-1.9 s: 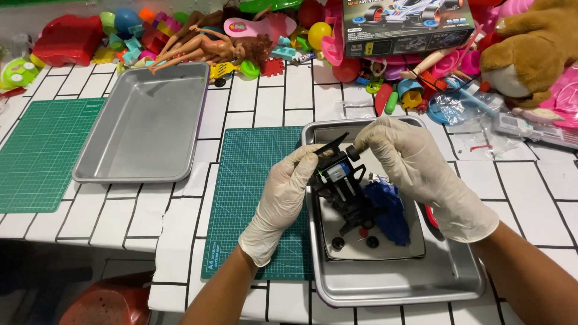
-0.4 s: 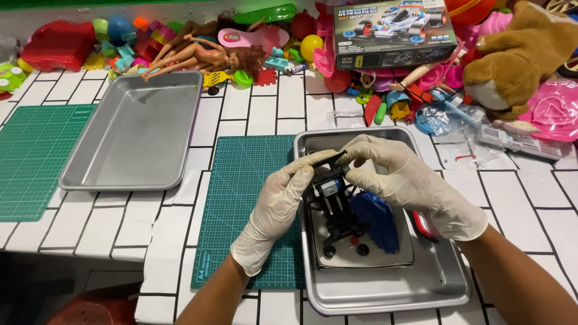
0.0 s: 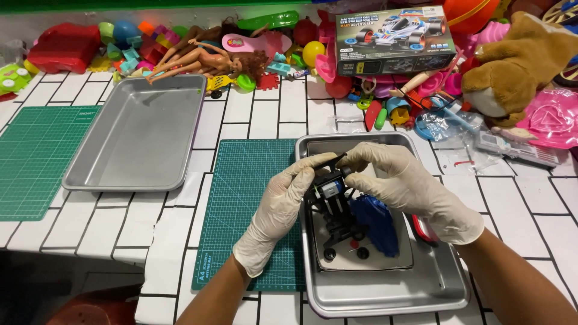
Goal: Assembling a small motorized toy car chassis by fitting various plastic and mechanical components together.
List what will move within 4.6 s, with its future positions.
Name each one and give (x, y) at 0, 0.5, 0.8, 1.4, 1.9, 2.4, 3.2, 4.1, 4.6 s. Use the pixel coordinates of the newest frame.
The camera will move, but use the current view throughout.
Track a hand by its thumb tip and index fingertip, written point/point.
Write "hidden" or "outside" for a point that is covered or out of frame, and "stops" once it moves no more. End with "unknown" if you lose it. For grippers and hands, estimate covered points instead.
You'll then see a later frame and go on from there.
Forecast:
black toy car chassis with motor: (334, 200) (338, 180) (327, 181) (320, 192) (320, 197) (321, 196) (328, 187) stops
left hand: (313, 165)/(330, 154) (313, 164)/(314, 153) (302, 160)/(302, 146) (307, 166)/(306, 150) (309, 170)/(312, 155) (308, 169)/(312, 153) (310, 166)/(307, 145) (315, 167)/(309, 151) (318, 165)/(312, 148)
right hand: (343, 179)/(340, 167) (349, 156)/(349, 140) (340, 167)/(341, 148) (335, 199)/(329, 148) (329, 215)/(317, 164) (330, 212)/(319, 163) (344, 184)/(331, 154) (341, 166)/(341, 154) (340, 166)/(341, 155)

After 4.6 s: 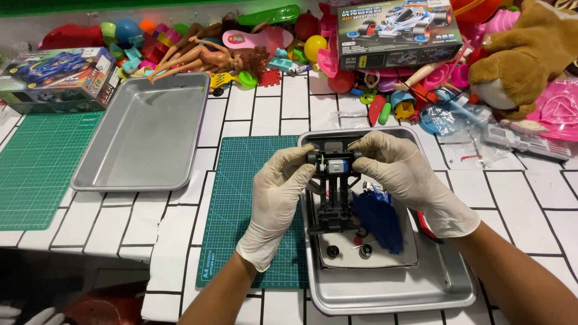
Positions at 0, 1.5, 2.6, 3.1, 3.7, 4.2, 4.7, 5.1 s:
black toy car chassis with motor: (333, 185) (327, 180) (334, 175) (334, 173) (332, 172) (323, 162) (320, 156) (319, 154)
left hand: (318, 162)/(312, 145) (307, 160)/(303, 144) (323, 168)/(311, 142) (336, 178)/(335, 168) (333, 176)/(334, 167) (325, 167)/(325, 155) (309, 164)/(318, 156) (310, 167)/(316, 152)
right hand: (342, 163)/(343, 151) (340, 160)/(342, 142) (345, 151)/(348, 133) (358, 140)/(355, 128) (347, 149)/(345, 131) (338, 170)/(332, 159) (337, 179)/(339, 176) (341, 171)/(339, 162)

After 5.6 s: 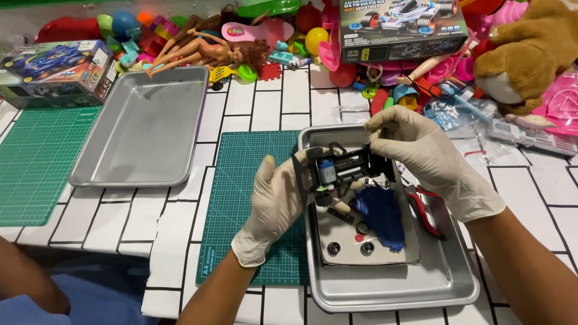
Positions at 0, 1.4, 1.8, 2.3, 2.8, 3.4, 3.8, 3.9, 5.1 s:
black toy car chassis with motor: (345, 169) (298, 154) (303, 156) (309, 159) (314, 165) (335, 180) stops
thin metal axle rod: hidden hidden hidden hidden (347, 170) (337, 161) (334, 163) (333, 165) (339, 163)
left hand: (271, 153)/(323, 143) (295, 152)/(294, 132) (293, 156)/(292, 134) (299, 157)/(300, 137) (306, 163)/(306, 144) (334, 176)/(332, 162) (331, 190)/(333, 167) (332, 186)/(334, 159) (338, 183)/(340, 159)
right hand: (366, 146)/(368, 126) (347, 175)/(346, 162) (331, 209)/(327, 200) (334, 208)/(328, 202) (353, 175)/(346, 169) (348, 161)/(344, 159) stops

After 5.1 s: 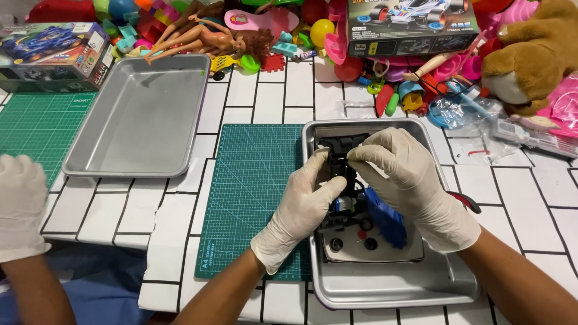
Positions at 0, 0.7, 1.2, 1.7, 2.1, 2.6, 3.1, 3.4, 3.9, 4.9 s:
black toy car chassis with motor: (343, 179) (342, 182) (330, 176) (314, 165) (325, 173) (331, 184) (339, 191) (340, 191) (340, 191) (335, 192)
thin metal axle rod: (345, 159) (371, 172) (363, 172) (356, 172) (352, 172) (359, 156) (336, 168) (336, 168) (335, 169) hidden
left hand: (344, 179)/(346, 155) (344, 178)/(348, 155) (332, 169)/(335, 150) (318, 155)/(319, 147) (324, 164)/(325, 145) (327, 169)/(316, 147) (332, 178)/(333, 153) (333, 177)/(334, 154) (331, 177)/(333, 154) (325, 169)/(324, 163)
right hand: (352, 156)/(350, 157) (348, 159)/(346, 159) (352, 158)/(354, 150) (351, 189)/(355, 180) (356, 179)/(361, 171) (362, 156)/(361, 149) (346, 169)/(344, 162) (347, 168)/(346, 160) (348, 167)/(347, 160) (347, 179)/(347, 166)

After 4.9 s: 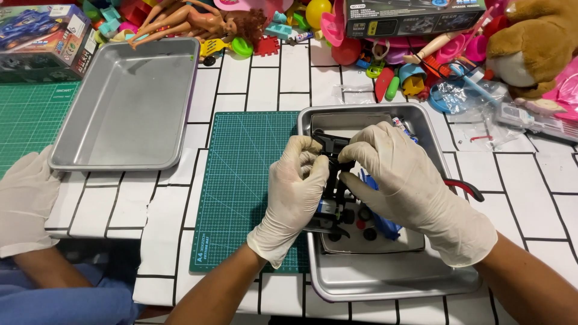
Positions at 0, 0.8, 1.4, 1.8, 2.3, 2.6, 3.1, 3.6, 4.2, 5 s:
black toy car chassis with motor: (332, 182) (334, 184) (333, 185) (309, 165) (312, 167) (312, 168) (310, 173) (312, 176) (320, 182) (324, 183)
small black plastic cover strip: (337, 213) (337, 213) (337, 213) (337, 213) (337, 213) (339, 208) (351, 182) (380, 147) (370, 151) (345, 158)
left hand: (322, 159)/(321, 153) (329, 159)/(323, 153) (329, 159)/(323, 154) (296, 139)/(289, 132) (299, 140)/(294, 134) (300, 141)/(295, 135) (301, 143)/(297, 139) (305, 142)/(302, 146) (311, 147)/(328, 137) (320, 151)/(324, 134)
right hand: (345, 169)/(345, 155) (347, 164)/(344, 157) (345, 166)/(343, 151) (363, 190)/(360, 184) (345, 211)/(338, 190) (343, 212)/(340, 187) (341, 189)/(336, 177) (374, 157)/(367, 146) (359, 160)/(355, 149) (341, 168)/(337, 152)

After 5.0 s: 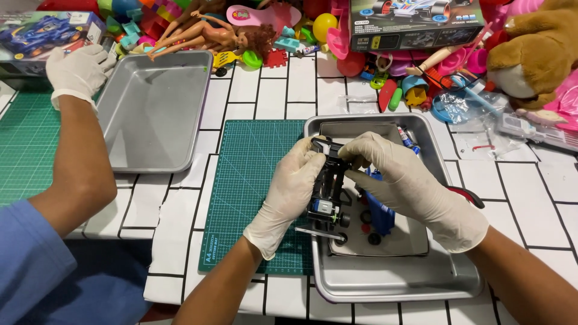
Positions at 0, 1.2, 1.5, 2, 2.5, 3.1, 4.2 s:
black toy car chassis with motor: (328, 187) (337, 189) (337, 191) (340, 193) (340, 193) (338, 189) (331, 190)
small black plastic cover strip: (348, 161) (341, 163) (342, 163) (339, 163) (333, 161) hidden (335, 162)
left hand: (324, 156)/(328, 140) (329, 158)/(326, 139) (331, 159)/(326, 138) (329, 165)/(331, 140) (334, 173)/(330, 136) (327, 161)/(324, 133) (324, 161)/(321, 137)
right hand: (344, 172)/(340, 157) (346, 168)/(341, 150) (346, 167)/(341, 150) (348, 161)/(341, 152) stops

